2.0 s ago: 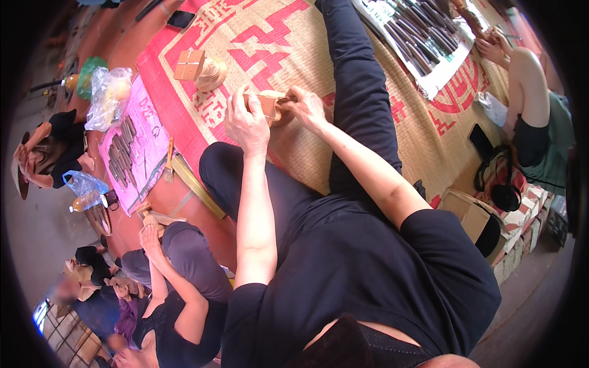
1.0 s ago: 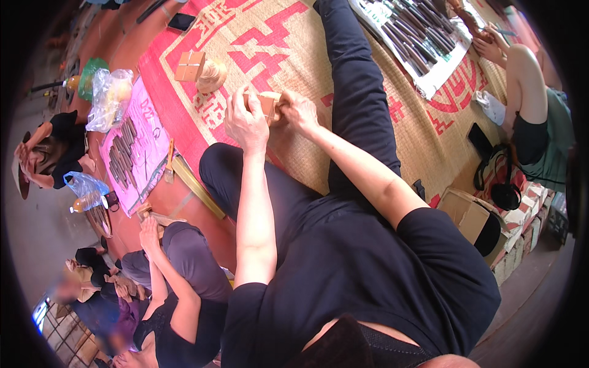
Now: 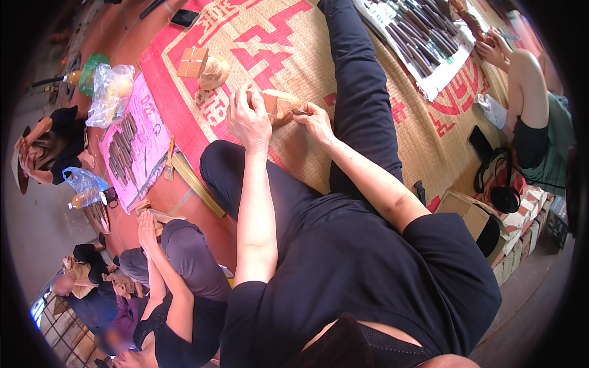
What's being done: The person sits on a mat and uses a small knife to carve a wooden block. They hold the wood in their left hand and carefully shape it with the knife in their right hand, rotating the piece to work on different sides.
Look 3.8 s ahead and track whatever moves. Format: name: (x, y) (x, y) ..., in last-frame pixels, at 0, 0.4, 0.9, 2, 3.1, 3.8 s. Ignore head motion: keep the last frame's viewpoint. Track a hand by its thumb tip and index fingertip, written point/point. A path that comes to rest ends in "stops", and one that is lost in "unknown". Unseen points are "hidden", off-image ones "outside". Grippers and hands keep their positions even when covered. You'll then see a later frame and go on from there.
small flat brown carving tool: (297, 111) (294, 101) (287, 110) (295, 117) (290, 120) (278, 91)
right hand: (295, 114)/(297, 114) (293, 109)/(298, 110) (290, 117)/(295, 116) (293, 117)/(298, 118) (291, 124)/(295, 123) (279, 97)/(277, 94)

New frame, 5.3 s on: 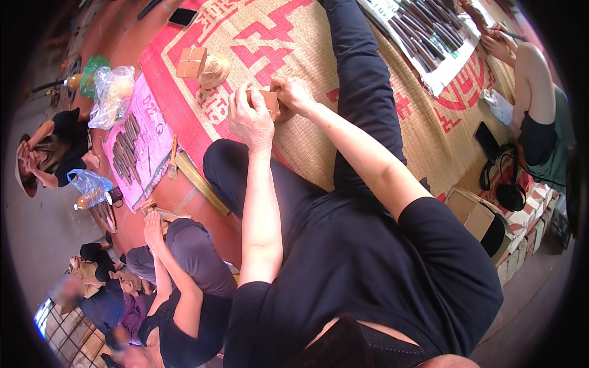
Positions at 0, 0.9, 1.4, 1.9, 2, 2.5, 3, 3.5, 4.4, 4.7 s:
carved wooden figure with square base: (273, 104) (273, 104) (274, 102) (270, 105) (262, 114) stops
small flat brown carving tool: (273, 88) (274, 87) (281, 88) (294, 90) (293, 91) (300, 91) (299, 91) (300, 91) (225, 15) (228, 13)
left hand: (255, 90)/(248, 83) (255, 90)/(250, 84) (255, 90)/(249, 84) (253, 88)/(242, 81) (241, 87)/(232, 77) (173, 116)/(209, 79) (175, 90)/(215, 52) (225, 85)/(222, 50) (257, 62)/(249, 51) (289, 68)/(278, 52)
right hand: (275, 91)/(273, 90) (277, 89)/(276, 85) (281, 86)/(281, 86) (293, 91)/(295, 87) (293, 90)/(295, 91) (299, 91)/(303, 94) (297, 92)/(304, 96) (298, 93)/(304, 97) (216, 19)/(222, 11) (228, 14)/(236, 10)

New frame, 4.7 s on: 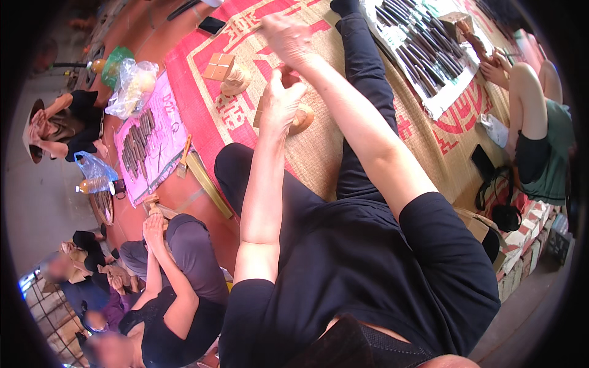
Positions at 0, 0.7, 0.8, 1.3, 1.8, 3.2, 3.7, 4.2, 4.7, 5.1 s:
small flat brown carving tool: (258, 29) (296, 70) (295, 87) (312, 103) (314, 105) (311, 106) (313, 106) (315, 102) (316, 98) (318, 97)
left hand: (305, 84)/(296, 69) (306, 150)/(283, 160) (350, 236)/(293, 232) (369, 190)/(336, 189) (380, 178)/(349, 179) (368, 146)/(336, 155) (370, 132)/(341, 144) (370, 95)/(341, 109) (246, 108)/(238, 88) (289, 110)/(278, 94)
right hand: (257, 30)/(265, 27) (293, 70)/(298, 69) (291, 88)/(295, 87) (308, 104)/(312, 102) (310, 106)/(313, 104) (309, 107)/(312, 105) (311, 108)/(314, 106) (304, 121)/(305, 118) (312, 99)/(316, 103) (313, 104)/(315, 100)

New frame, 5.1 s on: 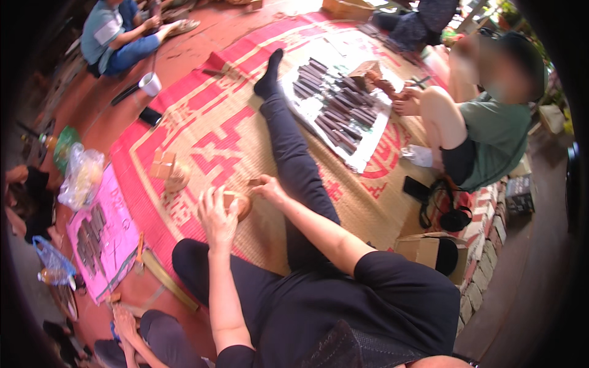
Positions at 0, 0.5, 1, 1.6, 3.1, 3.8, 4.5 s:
carved wooden figure with square base: (233, 204) (230, 208) (235, 204) (219, 205) (235, 195) stops
small flat brown carving tool: (255, 182) (254, 182) (251, 183) (250, 185) (236, 198) stops
left hand: (233, 202)/(221, 188) (214, 193)/(208, 185) (236, 202)/(215, 187) (205, 206)/(190, 202) (232, 187)/(217, 191) stops
right hand: (251, 189)/(253, 186) (251, 186)/(255, 187) (249, 187)/(252, 188) (249, 188)/(254, 188) (236, 201)/(240, 208) (232, 199)/(231, 205) (239, 201)/(241, 209)

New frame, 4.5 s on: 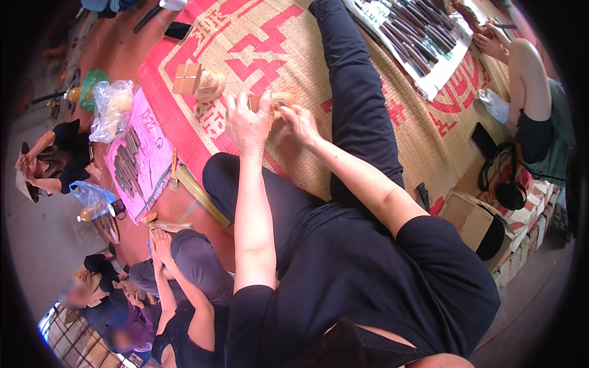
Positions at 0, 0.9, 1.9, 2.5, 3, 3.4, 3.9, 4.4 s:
carved wooden figure with square base: (271, 105) (271, 106) (270, 105) (267, 99) (260, 97) (252, 92) (247, 97) (245, 100)
small flat brown carving tool: (281, 107) (275, 104) (275, 104) (275, 101) (284, 103) (280, 96) (281, 90) (263, 89)
left hand: (270, 94)/(252, 98) (268, 94)/(251, 98) (268, 94)/(251, 98) (259, 78)/(239, 90) (245, 65)/(239, 73) (222, 67)/(225, 73) (202, 96)/(213, 93) (215, 96)/(220, 92)
right hand: (281, 108)/(283, 118) (280, 103)/(280, 114) (278, 103)/(283, 115) (274, 102)/(273, 108) (278, 103)/(282, 101) (278, 95)/(282, 99) (284, 90)/(284, 98) (264, 88)/(269, 89)

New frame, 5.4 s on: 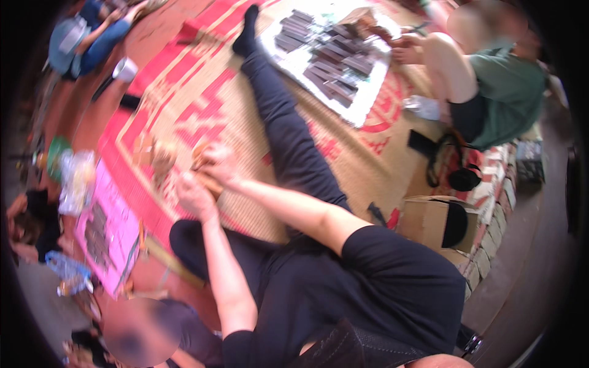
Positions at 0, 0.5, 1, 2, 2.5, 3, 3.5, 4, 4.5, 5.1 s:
small flat brown carving tool: hidden hidden hidden (210, 147) (197, 162) (209, 150) (209, 147) (201, 152) (199, 165) (211, 147)
left hand: (184, 172)/(188, 174) (185, 170)/(189, 170) (189, 167)/(190, 168) (193, 170)/(194, 172) (194, 172)/(196, 175) (200, 173)/(201, 175) (206, 174)/(206, 177) (205, 176)/(206, 180) (204, 176)/(206, 180) (200, 175)/(202, 177)
right hand: (196, 172)/(201, 164) (198, 164)/(202, 160) (197, 161)/(201, 158) (206, 147)/(210, 145) (202, 156)/(205, 152) (207, 153)/(212, 149) (208, 150)/(213, 145) (204, 161)/(208, 155) (202, 168)/(203, 163) (213, 150)/(218, 146)

